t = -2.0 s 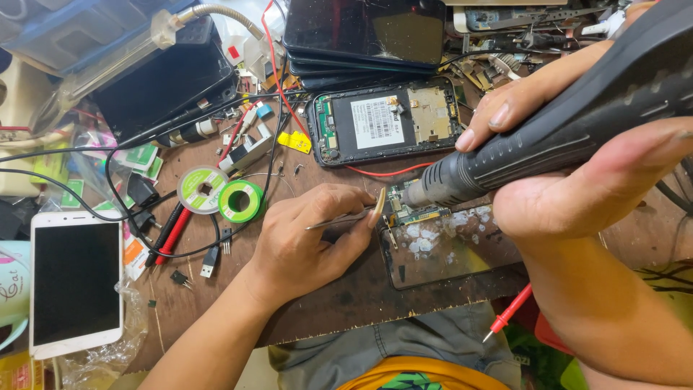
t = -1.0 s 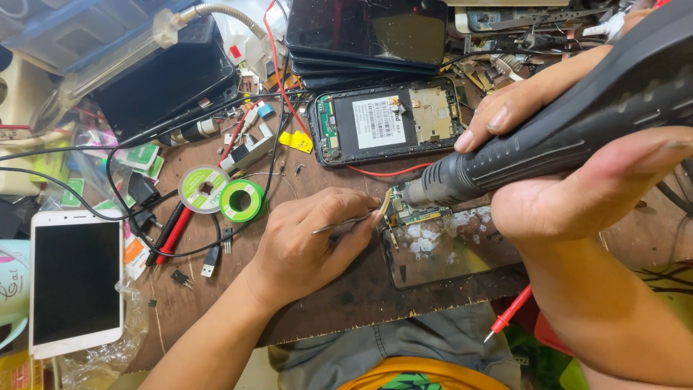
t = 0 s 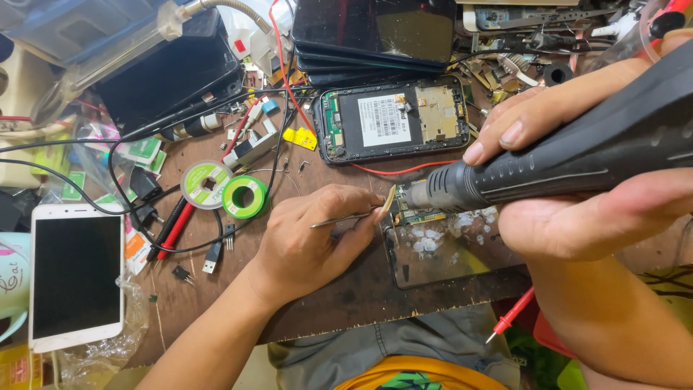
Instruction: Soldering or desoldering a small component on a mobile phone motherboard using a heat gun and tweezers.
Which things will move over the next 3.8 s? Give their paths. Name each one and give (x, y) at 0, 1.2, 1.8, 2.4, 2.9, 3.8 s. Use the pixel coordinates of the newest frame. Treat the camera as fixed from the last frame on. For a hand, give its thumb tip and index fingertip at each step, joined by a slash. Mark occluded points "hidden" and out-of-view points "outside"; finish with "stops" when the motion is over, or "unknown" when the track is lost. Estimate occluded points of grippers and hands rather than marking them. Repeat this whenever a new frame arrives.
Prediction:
black heat gun: (574, 151) (571, 154) (568, 153) (570, 153) (558, 153) (521, 147)
right hand: (677, 189)/(530, 130) (684, 188)/(537, 135) (671, 186)/(606, 56) (674, 184)/(579, 74) (660, 192)/(520, 131) (597, 170)/(519, 89)

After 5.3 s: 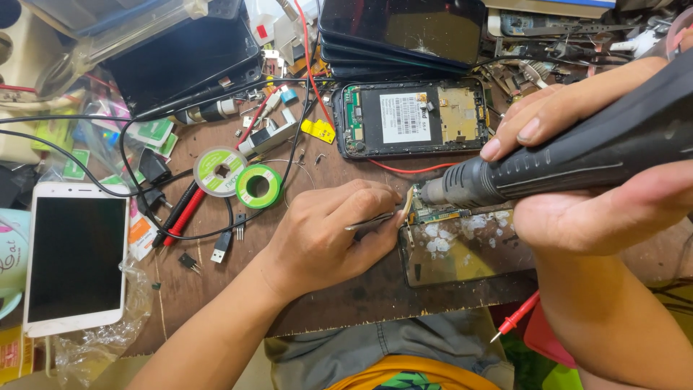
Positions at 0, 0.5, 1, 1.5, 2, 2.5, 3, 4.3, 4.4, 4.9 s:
right hand: (686, 175)/(558, 117) (688, 179)/(563, 110) (692, 180)/(544, 134) (692, 180)/(555, 124) (690, 183)/(552, 132) (688, 187)/(553, 131) (688, 192)/(557, 133) outside/(550, 139) stops

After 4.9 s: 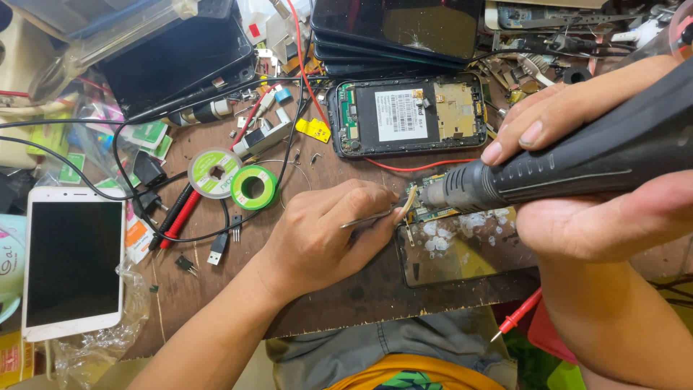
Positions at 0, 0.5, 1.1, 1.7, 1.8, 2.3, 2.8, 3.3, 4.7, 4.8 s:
black heat gun: (584, 153) (584, 152) (579, 151) (557, 130) (546, 125) (529, 141) (532, 159) (544, 162) (548, 159) (551, 157)
right hand: outside/(550, 134) (692, 194)/(551, 133) (686, 191)/(552, 127) (640, 138)/(579, 12) (628, 135)/(514, 121) (600, 160)/(517, 117) (607, 193)/(515, 144) (619, 198)/(527, 148) (631, 189)/(523, 144) (637, 187)/(531, 142)

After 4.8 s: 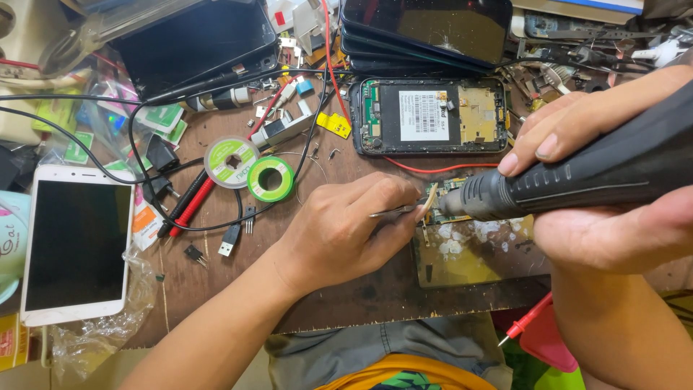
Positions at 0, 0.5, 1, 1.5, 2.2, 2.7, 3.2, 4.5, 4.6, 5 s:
black heat gun: (596, 167) (598, 147) (591, 163) (598, 153) (596, 161) (597, 148) (594, 161) (599, 156) stops
right hand: outside/(567, 151) outside/(570, 124) outside/(566, 142) outside/(573, 134) outside/(566, 142) outside/(570, 127) outside/(569, 138) stops

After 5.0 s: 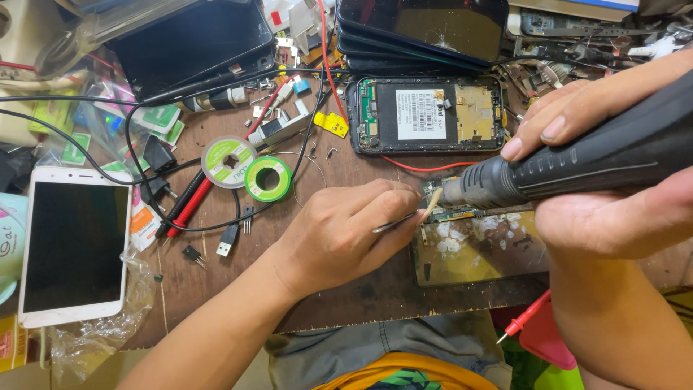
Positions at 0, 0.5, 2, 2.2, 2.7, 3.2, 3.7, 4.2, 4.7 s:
black heat gun: (594, 152) (594, 150) (590, 164) (590, 166) (589, 170) (590, 168) (590, 177) (600, 164) (596, 166)
right hand: outside/(566, 133) outside/(566, 133) outside/(565, 144) outside/(568, 144) (692, 223)/(566, 151) outside/(570, 143) outside/(571, 157) outside/(574, 144) outside/(565, 145)

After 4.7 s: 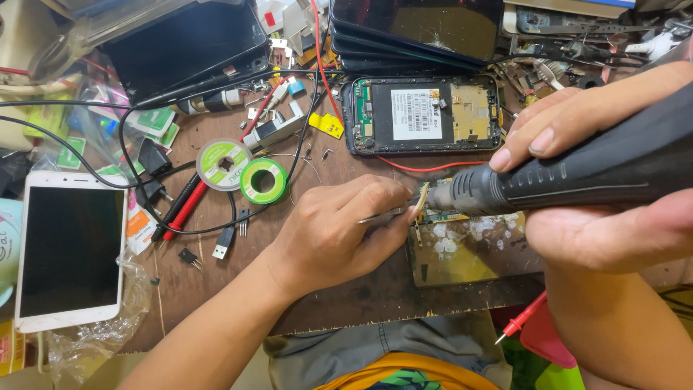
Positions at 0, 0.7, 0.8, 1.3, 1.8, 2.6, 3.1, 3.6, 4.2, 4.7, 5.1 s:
black heat gun: (589, 166) (577, 151) (572, 156) (578, 151) (578, 171) (580, 156) (653, 134) (646, 136) (629, 140) (627, 141) (625, 146)
metal tweezers: (387, 214) (374, 209) (374, 208) (383, 212) (382, 211) (383, 214) (380, 213) (380, 214) (388, 223) (392, 229) (391, 229)
left hand: (410, 209)/(403, 201) (401, 198)/(392, 197) (399, 198)/(393, 195) (402, 205)/(398, 201) (402, 203)/(396, 201) (404, 206)/(398, 204) (411, 206)/(400, 200) (410, 207)/(401, 198) (415, 215)/(406, 206) stops
right hand: outside/(559, 144) (680, 188)/(548, 134) (672, 195)/(538, 141) (683, 185)/(552, 137) (670, 222)/(551, 152) (684, 199)/(553, 143) outside/(548, 137) outside/(538, 139) outside/(638, 43) outside/(567, 118) outside/(553, 145)

